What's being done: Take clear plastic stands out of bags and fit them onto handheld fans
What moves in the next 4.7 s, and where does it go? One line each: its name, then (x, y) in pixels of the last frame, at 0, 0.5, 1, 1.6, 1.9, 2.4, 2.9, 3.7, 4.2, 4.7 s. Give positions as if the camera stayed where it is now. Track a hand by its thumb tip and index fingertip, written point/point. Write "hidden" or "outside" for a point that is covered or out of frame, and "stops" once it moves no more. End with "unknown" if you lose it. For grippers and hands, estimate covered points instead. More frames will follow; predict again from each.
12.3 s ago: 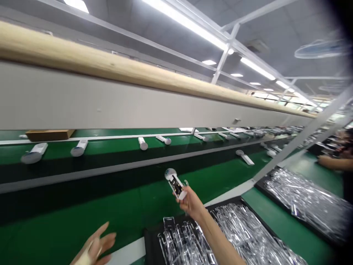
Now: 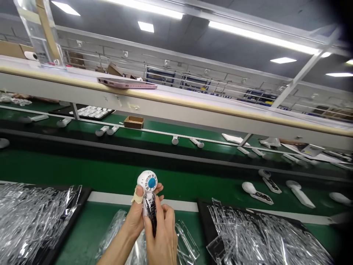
white handheld fan with blue center: (149, 197) (142, 202) (135, 221) (128, 168) stops
clear plastic bag of stands: (121, 239) (121, 239) (121, 239) (121, 239) (130, 241) (116, 246) (114, 249) (122, 249) (115, 254) (109, 251)
clear plastic stand: (151, 213) (154, 214) (159, 214) (132, 173) stops
left hand: (139, 183)/(155, 183) (151, 195)/(154, 191) (159, 201)/(149, 193) (132, 191)/(128, 187) (122, 222)/(126, 218) (107, 218)/(108, 223) (96, 215)/(93, 220) (113, 230)/(115, 227) (111, 231)/(104, 232) (93, 239)/(92, 253)
right hand: (149, 215)/(157, 195) (154, 220)/(155, 196) (179, 185)/(166, 197) (148, 224)/(144, 224) (152, 223)/(148, 235) (160, 246)/(160, 257) (137, 222)/(133, 223) unknown

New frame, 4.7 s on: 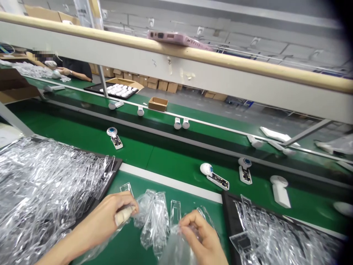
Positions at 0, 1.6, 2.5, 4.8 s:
clear plastic bag of stands: (153, 225) (160, 226) (148, 209) (157, 220)
left hand: (134, 207)/(133, 218) (161, 222)/(167, 194) (158, 217)/(156, 208) (148, 247)/(152, 241)
right hand: (184, 228)/(183, 236) (176, 226)/(178, 237) (163, 191)/(159, 183) (162, 216)/(160, 223)

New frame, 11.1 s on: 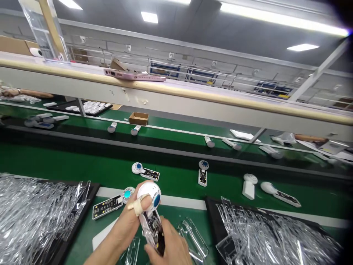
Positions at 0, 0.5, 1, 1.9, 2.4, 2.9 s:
white handheld fan with blue center: (152, 216) (150, 225) (146, 216) (166, 173) (139, 150) (139, 150)
white handheld fan with blue center: (146, 172) (146, 172) (146, 172) (146, 172) (112, 162) (130, 159)
clear plastic stand: (155, 231) (152, 226) (150, 213) (163, 193) (146, 179) hidden
left hand: (148, 195)/(151, 181) (140, 193)/(148, 188) (140, 185)/(147, 184) (162, 177)/(160, 178) (110, 154)/(103, 154) (135, 154)/(129, 148)
right hand: (155, 246)/(157, 220) (148, 227)/(156, 205) (151, 221)/(159, 198) (183, 213)/(184, 213) unknown

